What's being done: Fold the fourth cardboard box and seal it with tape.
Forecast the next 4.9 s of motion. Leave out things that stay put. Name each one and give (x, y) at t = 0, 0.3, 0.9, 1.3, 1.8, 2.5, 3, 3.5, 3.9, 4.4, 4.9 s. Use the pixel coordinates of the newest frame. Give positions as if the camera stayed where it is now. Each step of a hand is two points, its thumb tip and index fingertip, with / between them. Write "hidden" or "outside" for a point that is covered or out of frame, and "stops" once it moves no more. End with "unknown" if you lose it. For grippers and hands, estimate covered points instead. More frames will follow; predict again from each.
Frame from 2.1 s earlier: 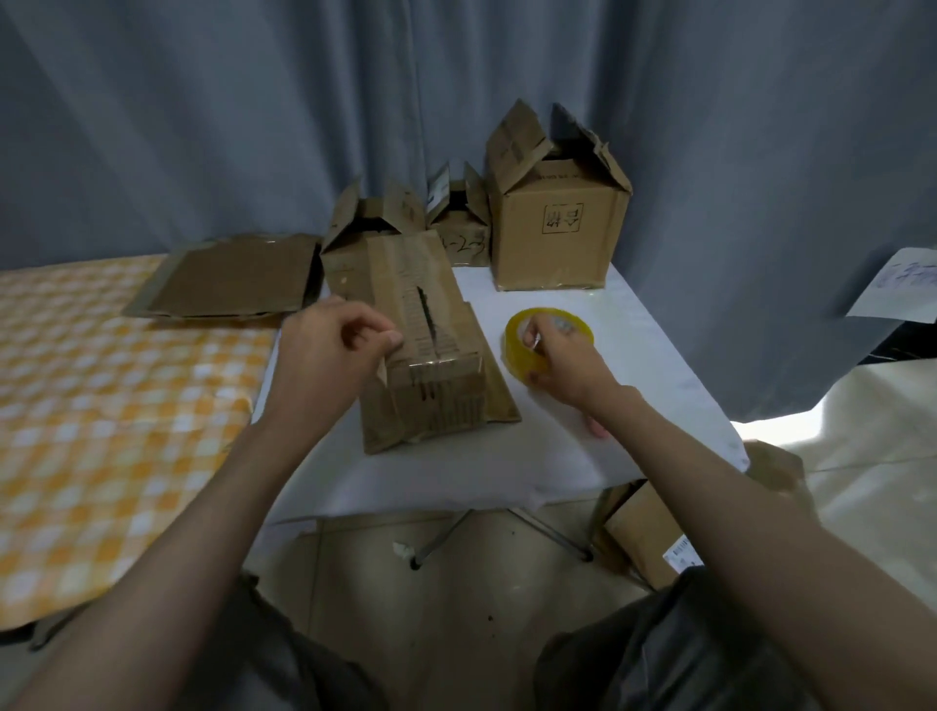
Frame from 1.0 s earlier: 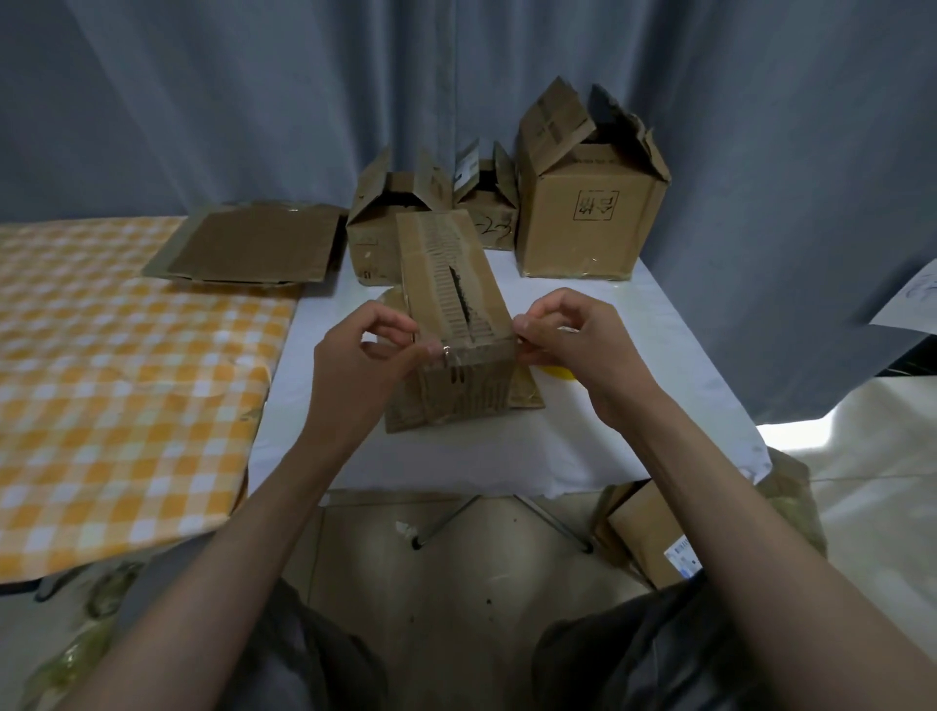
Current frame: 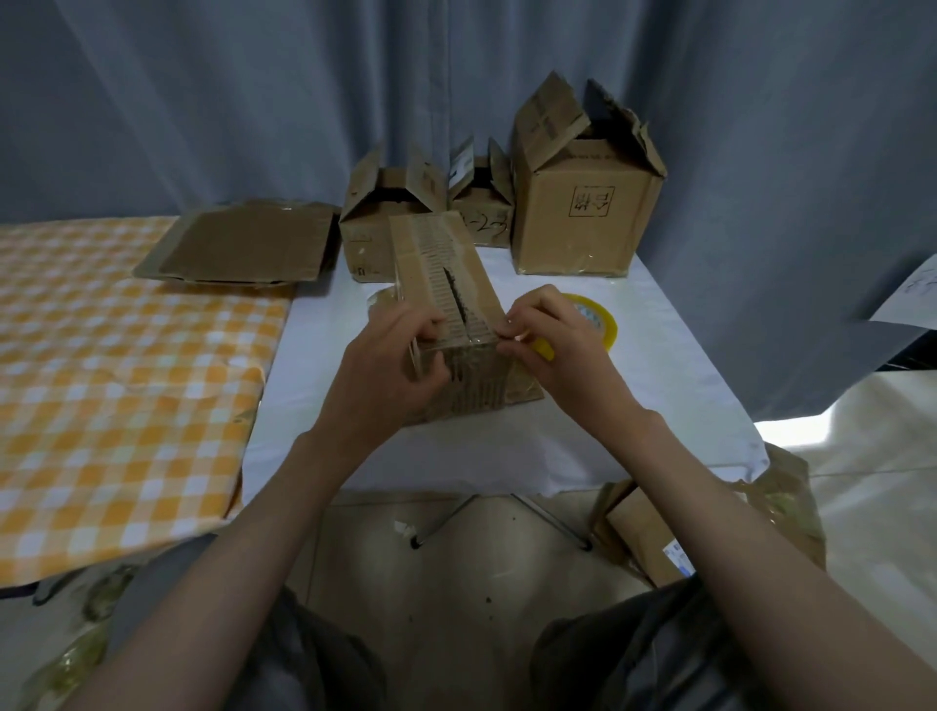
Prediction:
long cardboard box with white label: (451, 320) (453, 319) (451, 320) (450, 312) (440, 307) (437, 344) (414, 371) (390, 376) (398, 377) (357, 315) (401, 307)
left hand: (444, 351)/(437, 335) (474, 344)/(455, 337) (435, 360)/(439, 323) (479, 348)/(482, 321) (480, 339)/(482, 306) (412, 236)/(389, 228) (340, 267)/(316, 287) (479, 315)/(454, 250) (395, 274)/(364, 258) (215, 200)/(208, 235) (292, 362)/(261, 332)
right hand: (503, 344)/(513, 336) (503, 347)/(516, 340) (508, 346)/(511, 333) (506, 348)/(508, 331) (529, 329)/(524, 315) (526, 320)/(548, 335) (524, 325)/(529, 338) (491, 322)/(525, 329) (490, 312)/(525, 330) (454, 257)/(482, 266) (517, 361)/(524, 306)

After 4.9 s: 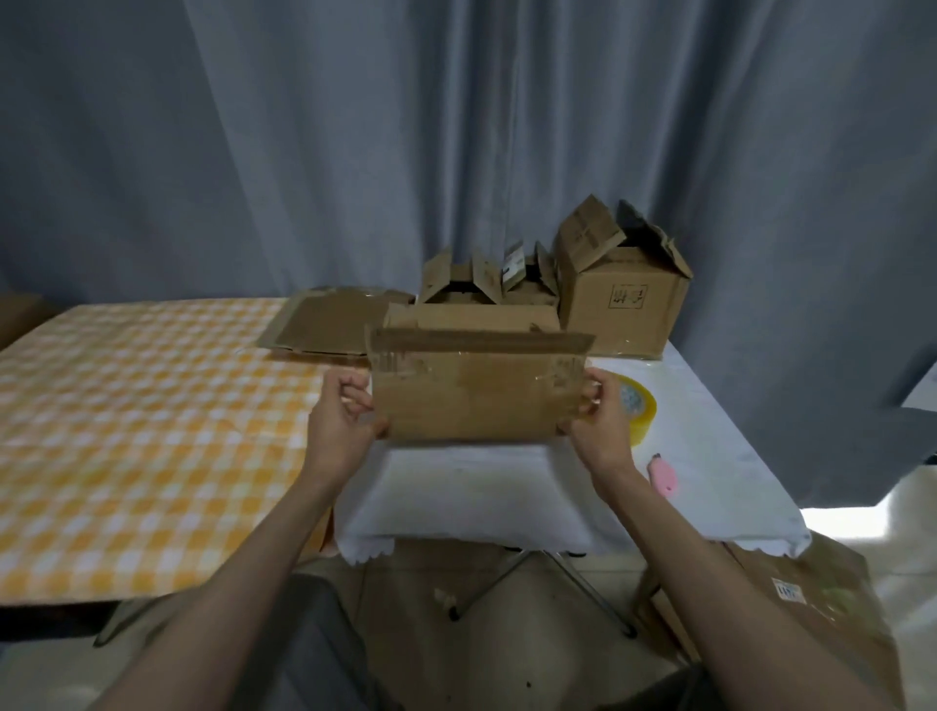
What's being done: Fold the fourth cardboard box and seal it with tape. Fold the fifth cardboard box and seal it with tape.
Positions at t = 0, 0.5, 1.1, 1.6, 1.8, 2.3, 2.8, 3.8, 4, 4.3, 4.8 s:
long cardboard box with white label: (476, 378) (486, 406) (481, 406) (476, 420) (482, 415) (687, 350) (662, 384) (704, 376) stops
left hand: (386, 420)/(366, 394) (390, 399)/(383, 367) (417, 399)/(398, 358) (493, 441)/(451, 369) (481, 399)/(464, 375) (751, 339)/(702, 310) (735, 385)/(689, 363) (393, 367)/(373, 363) (339, 355)/(322, 351) (315, 334)/(303, 332) (314, 357)/(305, 357)
right hand: (571, 428)/(577, 381) (592, 389)/(585, 380) (570, 355)/(596, 371) (513, 403)/(530, 405) (523, 404)/(527, 400) (797, 335)/(774, 322) (744, 379)/(736, 368) (486, 362)/(496, 348) (427, 352)/(436, 336) (379, 326)/(385, 320) (383, 357)/(395, 335)

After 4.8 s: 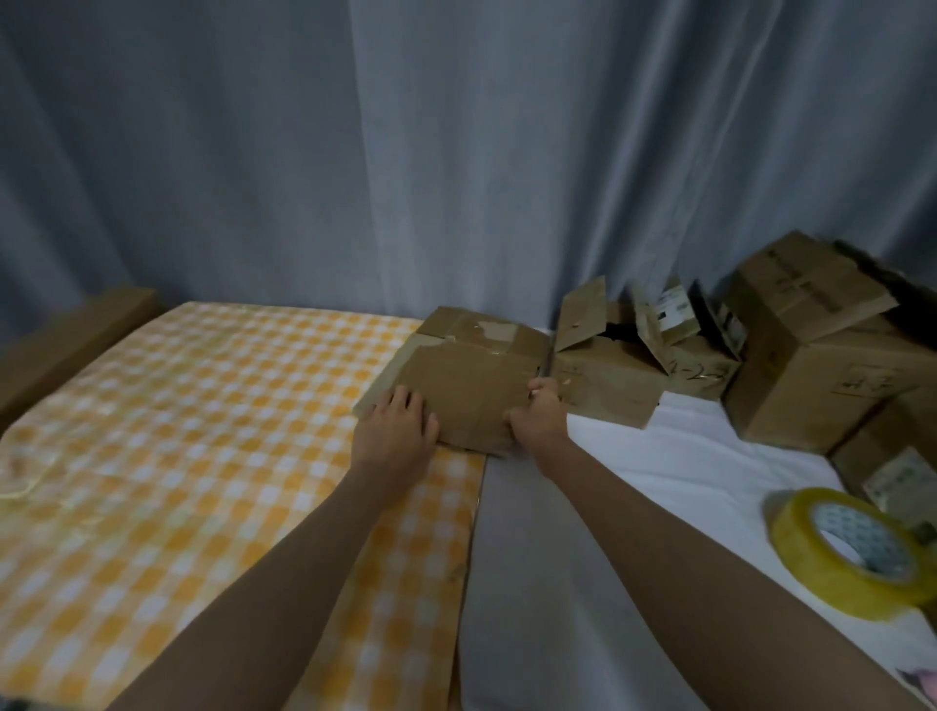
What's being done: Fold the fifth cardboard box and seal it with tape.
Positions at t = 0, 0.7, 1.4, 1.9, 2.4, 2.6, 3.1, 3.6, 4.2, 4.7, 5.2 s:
brown cardboard box with small barcode sticker: (458, 378) (469, 546) (465, 532) (552, 458) (743, 505) (738, 500) (767, 521) (718, 516) (633, 529) (645, 541) (659, 560)
left hand: (433, 408)/(419, 403) (602, 595)/(526, 616) (533, 553)/(511, 600) (508, 417)/(499, 464) (675, 447)/(675, 507) (673, 442)/(682, 508) (725, 466)/(679, 458) (673, 449)/(642, 448) (588, 450)/(566, 455) (582, 480)/(531, 414) (628, 520)/(592, 454)
right hand: (513, 417)/(527, 388) (590, 624)/(572, 561) (537, 563)/(542, 568) (623, 513)/(625, 504) (904, 502)/(918, 492) (874, 486)/(900, 488) outside (863, 514)/(868, 504) (757, 545)/(770, 549) (790, 553)/(804, 467) (772, 539)/(743, 479)

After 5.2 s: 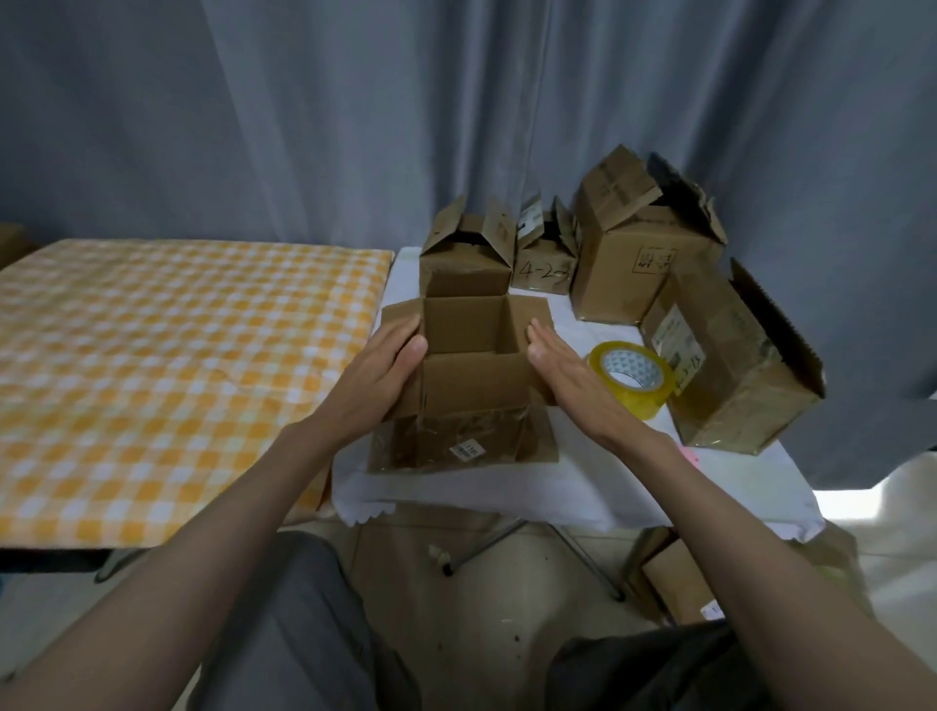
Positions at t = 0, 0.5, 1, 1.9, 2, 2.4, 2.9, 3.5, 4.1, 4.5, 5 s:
brown cardboard box with small barcode sticker: (468, 381) (464, 377) (464, 376) (447, 383) (448, 383) (453, 388) (472, 400) (485, 396) (486, 401) (487, 394) (476, 393)
yellow tape roll: (630, 380) (630, 380) (630, 380) (630, 380) (630, 380) (630, 380) (630, 380) (622, 381) (625, 336) (569, 291) (585, 278)
left hand: (420, 336)/(420, 313) (448, 355)/(416, 279) (465, 380)/(452, 295) (460, 341)/(445, 300) (397, 285)/(409, 267) (453, 318)/(437, 276) (497, 370)/(456, 315) (513, 367)/(485, 314) (521, 372)/(480, 321) (519, 329)/(487, 307) (551, 253)/(554, 227)
right hand: (526, 345)/(530, 321) (508, 369)/(529, 319) (510, 373)/(529, 320) (481, 352)/(479, 323) (482, 352)/(479, 323) (486, 354)/(478, 323) (506, 356)/(486, 329) (618, 338)/(604, 325) (618, 361)/(623, 338) (573, 330)/(573, 297) (584, 320)/(583, 285)

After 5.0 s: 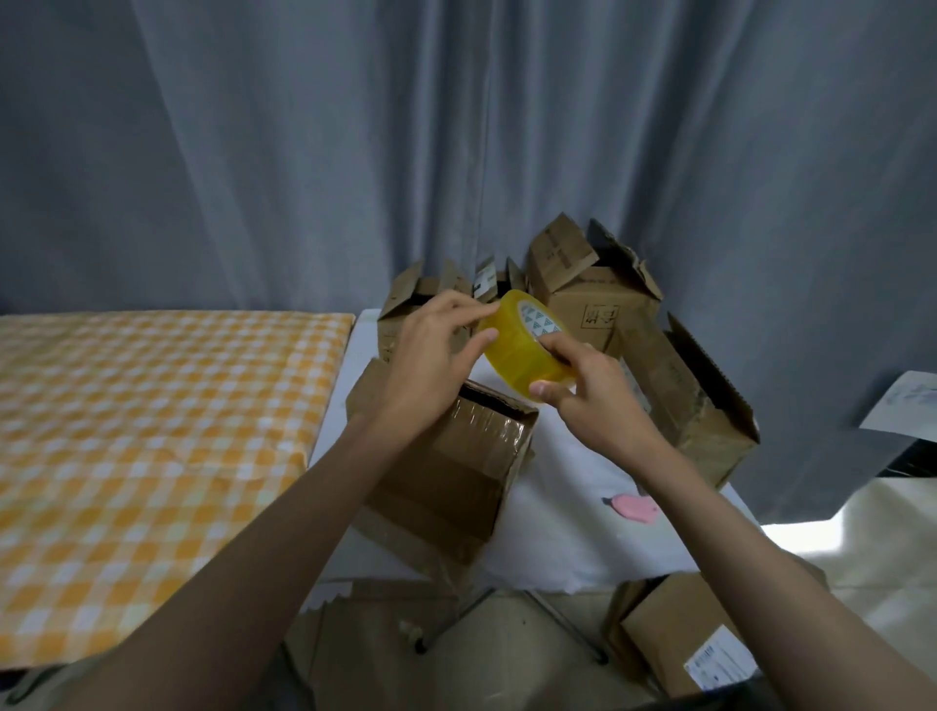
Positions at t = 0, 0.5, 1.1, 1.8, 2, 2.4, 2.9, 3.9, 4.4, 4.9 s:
yellow tape roll: (529, 344) (540, 355) (523, 357) (486, 380) (485, 390) (470, 383) stops
left hand: (493, 324)/(496, 300) (498, 317)/(495, 321) (430, 269)/(419, 288) (366, 300)/(354, 316) (370, 322)/(361, 340) (374, 363)/(362, 373) (379, 366)/(368, 374) (373, 381)/(366, 392) (374, 394)/(369, 389) (399, 400)/(390, 364)
right hand: (530, 385)/(527, 351) (533, 378)/(536, 358) (514, 352)/(512, 331) (454, 378)/(476, 358) (469, 387)/(498, 350) (477, 402)/(487, 357) (470, 403)/(484, 358) (475, 402)/(502, 376) (476, 402)/(501, 372) (483, 392)/(503, 366)

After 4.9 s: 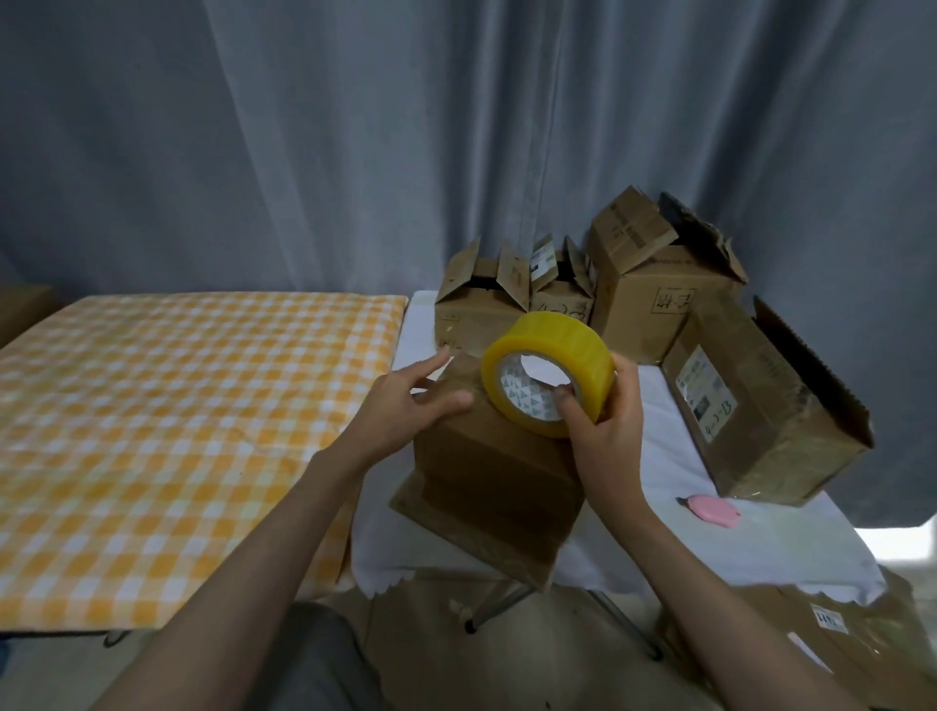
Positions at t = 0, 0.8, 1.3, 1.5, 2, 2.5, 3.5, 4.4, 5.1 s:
brown cardboard box with small barcode sticker: (495, 462) (504, 449) (513, 449) (520, 450) (515, 447) (515, 442) (516, 440) (509, 443) (509, 443)
yellow tape roll: (548, 374) (532, 355) (635, 370) (671, 395) (701, 439) (676, 434) (659, 435) stops
small pink box cutter: (713, 510) (713, 510) (713, 510) (713, 510) (713, 510) (713, 510) (697, 504) (649, 434) (681, 508)
left hand: (467, 389)/(454, 350) (489, 413)/(472, 364) (497, 422)/(471, 359) (500, 425)/(478, 362) (499, 425)/(477, 379) (539, 433)/(536, 370) (599, 393)/(580, 372) (638, 404)/(602, 388) (644, 406)/(601, 387)
right hand: (558, 384)/(581, 356) (543, 367)/(563, 362) (641, 366)/(642, 335) (676, 388)/(673, 360) (693, 430)/(678, 399) (677, 432)/(663, 404) (704, 492)/(699, 493) (644, 421)/(646, 417) (677, 471)/(699, 486)

